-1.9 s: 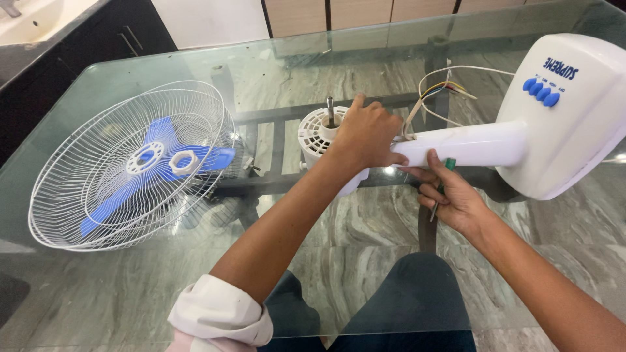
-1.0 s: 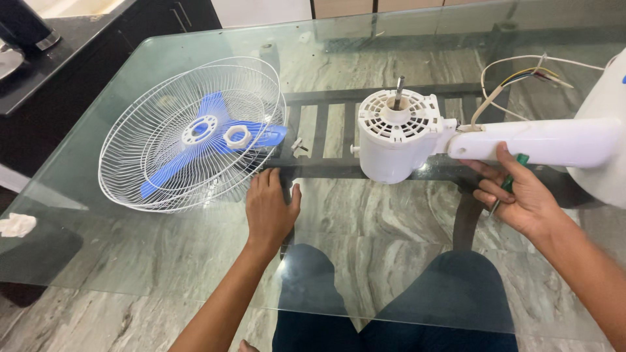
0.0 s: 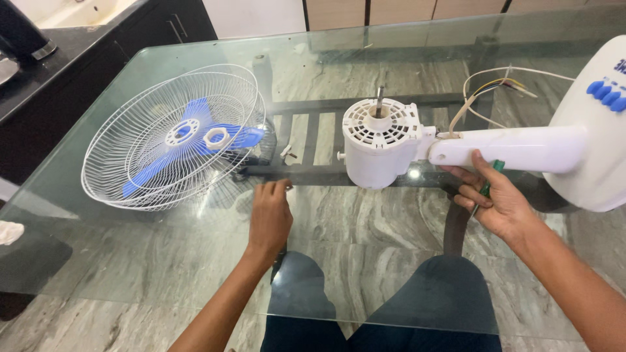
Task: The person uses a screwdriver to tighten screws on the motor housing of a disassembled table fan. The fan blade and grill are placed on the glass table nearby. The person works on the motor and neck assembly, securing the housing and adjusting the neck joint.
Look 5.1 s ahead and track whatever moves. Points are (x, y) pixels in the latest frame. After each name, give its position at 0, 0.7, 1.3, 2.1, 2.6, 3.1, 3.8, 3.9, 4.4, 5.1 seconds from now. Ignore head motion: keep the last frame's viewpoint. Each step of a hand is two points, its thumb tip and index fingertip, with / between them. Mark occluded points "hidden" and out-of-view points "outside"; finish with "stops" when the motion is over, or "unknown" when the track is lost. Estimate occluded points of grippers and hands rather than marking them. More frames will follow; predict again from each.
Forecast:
white table fan body (motor, neck and base): (501, 149) (508, 143) (501, 135) (502, 138) (504, 134) (503, 134) (504, 134) (505, 133) (504, 130) (509, 132)
green-handled screwdriver: (486, 186) (485, 184) (482, 183) (499, 165) (492, 172) (479, 179) (458, 182) (456, 183) (455, 180) (463, 178)
small metal bolt: (289, 187) hidden hidden hidden (456, 153) (446, 153) (442, 148) (440, 147) (437, 146) (445, 145)
left hand: (281, 196)/(287, 181) (451, 167)/(467, 147) (452, 166)/(458, 146) (439, 163)/(435, 155) (433, 151)/(442, 144) (433, 151)/(440, 145) (434, 153)/(440, 144) (434, 154)/(440, 145) (418, 148)/(441, 147) (427, 151)/(439, 145)
right hand: (476, 152)/(459, 159) (473, 154)/(468, 164) (472, 167)/(456, 171) (476, 145)/(477, 136) (461, 158)/(462, 145) (452, 163)/(460, 155) (448, 163)/(449, 151) (453, 169)/(445, 150) (440, 157)/(445, 148) (447, 157)/(451, 147)

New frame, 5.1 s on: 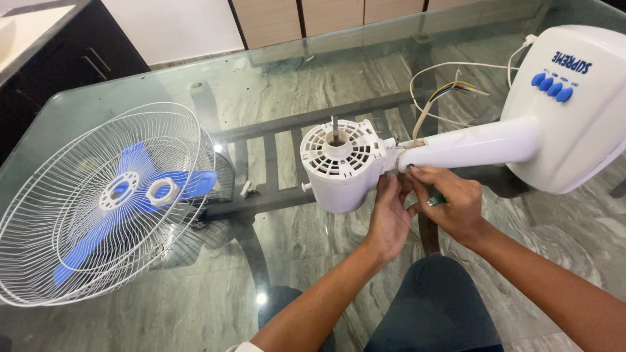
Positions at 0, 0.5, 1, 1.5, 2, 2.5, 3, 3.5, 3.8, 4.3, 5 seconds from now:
green-handled screwdriver: (434, 200) (443, 186) (436, 188) (435, 188) (436, 191) (437, 196) (438, 198) (435, 193) (432, 192) (438, 189) (441, 179)
right hand: (413, 181)/(416, 171) (412, 180)/(418, 170) (406, 183)/(410, 171) (407, 182)/(416, 173) (409, 181)/(416, 170) (410, 180)/(418, 171) (411, 183)/(419, 179) (409, 186)/(412, 174) (409, 184)/(410, 171) (410, 184)/(411, 172) (409, 174)/(424, 187)

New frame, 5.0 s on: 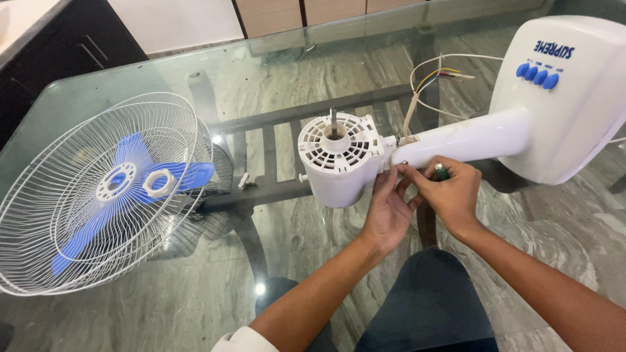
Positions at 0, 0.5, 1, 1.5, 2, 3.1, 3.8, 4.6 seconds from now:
green-handled screwdriver: (439, 173) (441, 175) (473, 171) (451, 183) (432, 191) stops
left hand: (395, 171)/(401, 162) (398, 169)/(400, 158) (397, 164)/(401, 157) (400, 170)/(401, 159) (394, 171)/(400, 162) (405, 173)/(406, 163) (408, 176)/(404, 160) (398, 168)/(404, 167)
right hand: (407, 167)/(422, 181) (409, 170)/(421, 180) (467, 164)/(449, 168) (445, 184)/(452, 176) (421, 192)/(429, 187) (401, 204)/(432, 193) (411, 194)/(450, 208) (419, 187)/(456, 210)

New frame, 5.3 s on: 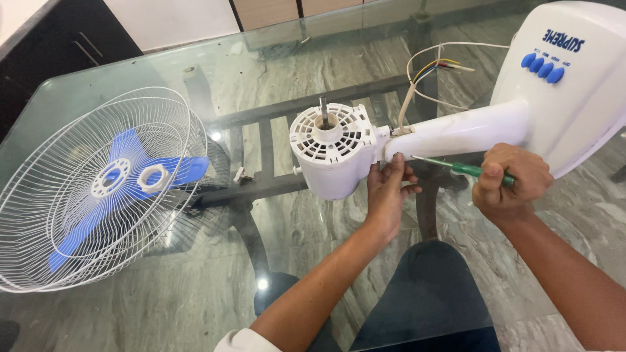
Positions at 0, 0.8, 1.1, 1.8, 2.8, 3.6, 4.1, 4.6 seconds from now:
white table fan body (motor, neck and base): (457, 131) (453, 130) (455, 133) (454, 133) (456, 132) (453, 147) (453, 155) (440, 152)
green-handled screwdriver: (464, 169) (464, 128) (466, 114) (485, 108) hidden hidden (390, 127) (386, 136)
left hand: (398, 156)/(399, 156) (393, 155)/(398, 155) (395, 155)/(399, 157) (394, 154)/(399, 158) (385, 159)/(401, 163) (329, 159)/(268, 142) (318, 184)/(293, 149) (310, 202)/(282, 162)
right hand: (492, 156)/(491, 175) (471, 131)/(492, 131) (465, 124)/(477, 126) (483, 128)/(470, 115) (396, 158)/(390, 130) (402, 165)/(402, 139) (400, 178)/(388, 139) (391, 177)/(381, 146)

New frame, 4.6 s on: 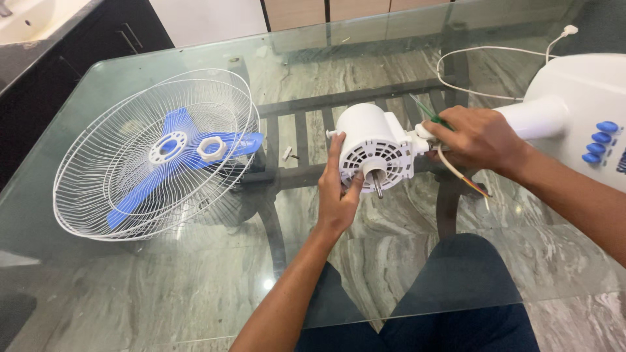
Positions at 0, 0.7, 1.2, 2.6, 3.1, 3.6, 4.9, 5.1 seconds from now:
green-handled screwdriver: (433, 116) (436, 128) (438, 132) (470, 127) (485, 139) (310, 167) (403, 125) (488, 92)
screw with white plastic wing head: (290, 154) (290, 154) (290, 154) (290, 154) (290, 154) (290, 154) (390, 108) (468, 71)
left hand: (361, 171)/(341, 131) (363, 181)/(350, 132) (358, 183)/(382, 176) (431, 156)/(433, 148) (429, 150)/(431, 142) (438, 147)/(440, 137) (434, 152)/(444, 142) (435, 150)/(443, 142)
right hand: (435, 155)/(429, 125) (437, 145)/(429, 127) (435, 149)/(427, 130) (461, 130)/(462, 116) (467, 130)/(476, 127) (323, 163)/(317, 154) (400, 131)/(386, 94) (458, 83)/(467, 63)

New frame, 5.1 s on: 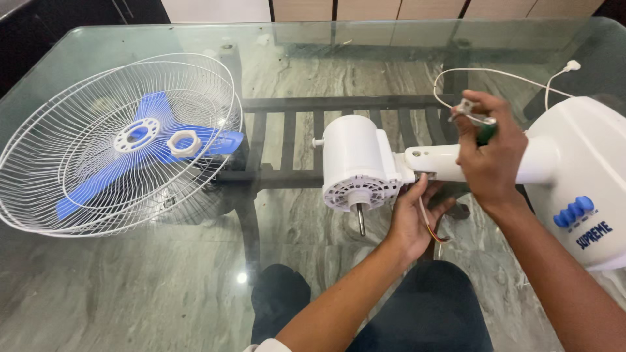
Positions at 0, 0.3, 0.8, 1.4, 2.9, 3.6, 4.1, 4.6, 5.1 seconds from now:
green-handled screwdriver: (483, 131) (472, 138) (454, 159) (447, 150) (443, 146) (435, 147) (437, 143) (426, 147) (436, 146)
screw with white plastic wing head: (465, 107) (460, 124) (433, 138) (422, 140) (428, 144) (427, 147) (426, 150) hidden hidden
right hand: (453, 116)/(465, 98) (456, 133)/(464, 106) (449, 159)/(441, 133) (436, 155)/(424, 134) (464, 154)/(432, 142) (452, 155)/(426, 144) (433, 159)/(425, 141) (425, 158)/(420, 150) (428, 161)/(419, 142)

